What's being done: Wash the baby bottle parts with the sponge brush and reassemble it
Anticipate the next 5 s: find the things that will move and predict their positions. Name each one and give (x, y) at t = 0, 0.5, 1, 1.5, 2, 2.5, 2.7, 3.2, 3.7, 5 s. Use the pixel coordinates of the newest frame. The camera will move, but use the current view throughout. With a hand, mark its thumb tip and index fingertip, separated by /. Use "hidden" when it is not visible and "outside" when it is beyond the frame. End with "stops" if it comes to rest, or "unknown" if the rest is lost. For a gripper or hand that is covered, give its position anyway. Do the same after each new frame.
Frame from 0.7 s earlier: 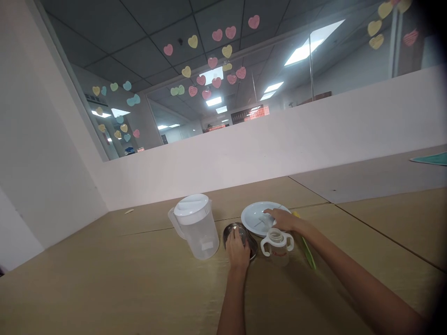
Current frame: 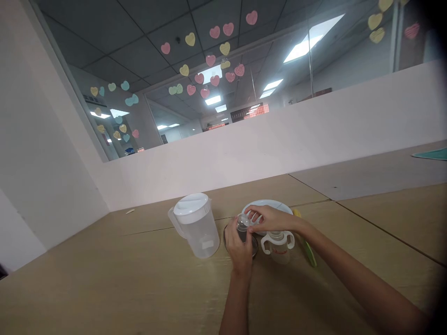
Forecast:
translucent plastic pitcher with white lid: (196, 226) (195, 225) (194, 225) (218, 214) (220, 217) (222, 217) (222, 217) (236, 217) (235, 213) (200, 222)
clear bottle cap: (243, 221) (270, 224) stops
left hand: (247, 228)/(236, 217) (215, 225)/(186, 233) (212, 228)/(182, 237) (224, 226)/(204, 218) (223, 230)/(212, 216) (224, 231)/(217, 216) (225, 231)/(217, 216) (233, 232)/(214, 221) (233, 230)/(217, 218) (219, 227)/(189, 235)
right hand: (250, 229)/(245, 217) (272, 213)/(277, 207) (276, 223)/(280, 221) (286, 224)/(284, 232) (283, 228)/(288, 241) (283, 228)/(287, 243) (283, 228)/(287, 242) (283, 227)/(288, 243) (282, 227)/(287, 242) (291, 226)/(286, 228)

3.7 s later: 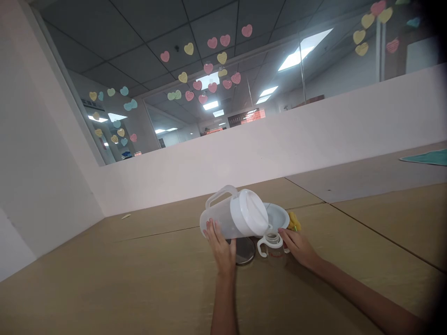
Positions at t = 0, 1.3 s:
translucent plastic pitcher with white lid: (233, 216) (199, 226)
left hand: (231, 234)/(216, 221) (217, 231)/(188, 239)
right hand: (279, 230)/(284, 245) (288, 229)/(282, 231)

